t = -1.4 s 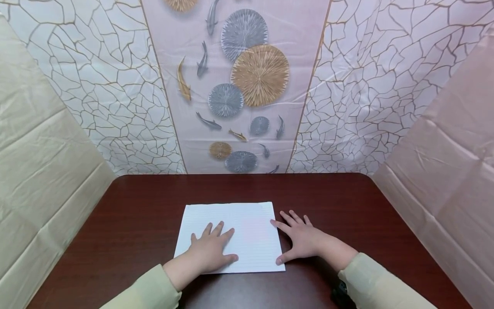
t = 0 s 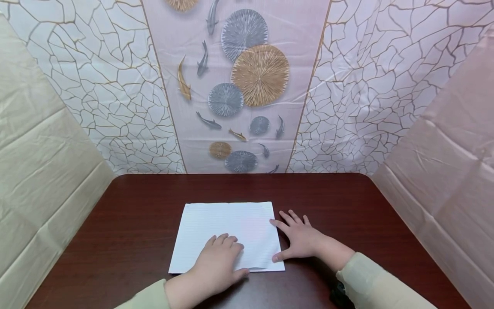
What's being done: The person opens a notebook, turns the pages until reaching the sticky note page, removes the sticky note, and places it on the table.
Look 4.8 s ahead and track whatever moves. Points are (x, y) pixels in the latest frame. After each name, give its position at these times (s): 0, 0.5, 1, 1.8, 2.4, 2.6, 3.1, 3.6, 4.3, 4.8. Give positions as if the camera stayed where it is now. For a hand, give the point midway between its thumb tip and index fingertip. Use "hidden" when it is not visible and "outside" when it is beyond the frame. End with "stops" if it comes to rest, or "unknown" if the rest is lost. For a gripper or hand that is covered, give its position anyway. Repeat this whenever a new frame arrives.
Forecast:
white lined notebook page: (254, 235) (254, 234) (255, 234) (253, 226) (247, 215) (245, 214) (227, 228) (210, 229) (204, 237) (204, 236)
left hand: (249, 258) (255, 261) (250, 258) (247, 254) (247, 242) (245, 237) (216, 233) (187, 249) (179, 267) (178, 268)

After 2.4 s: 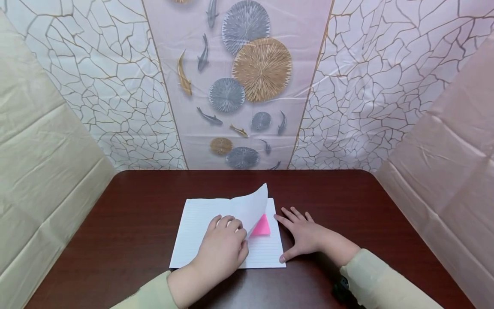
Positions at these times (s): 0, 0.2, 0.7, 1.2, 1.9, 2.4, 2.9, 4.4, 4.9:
white lined notebook page: (249, 212) (246, 211) (228, 225) (210, 226) (205, 234) stops
left hand: (248, 239) (245, 234) (217, 231) (187, 246) (180, 264) (179, 265) (191, 253) (241, 238) (241, 238)

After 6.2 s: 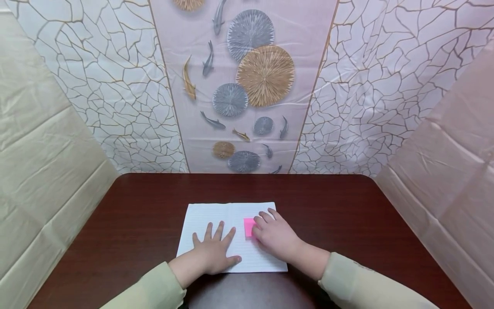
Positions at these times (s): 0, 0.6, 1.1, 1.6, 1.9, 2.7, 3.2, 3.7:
pink sticky note: (252, 227) (251, 225) (255, 219) (262, 212) (267, 210) (289, 205) (297, 215) (298, 223)
right hand: (261, 232) (259, 230) (262, 219) (272, 209) (278, 205) (297, 199) (308, 215) (309, 230)

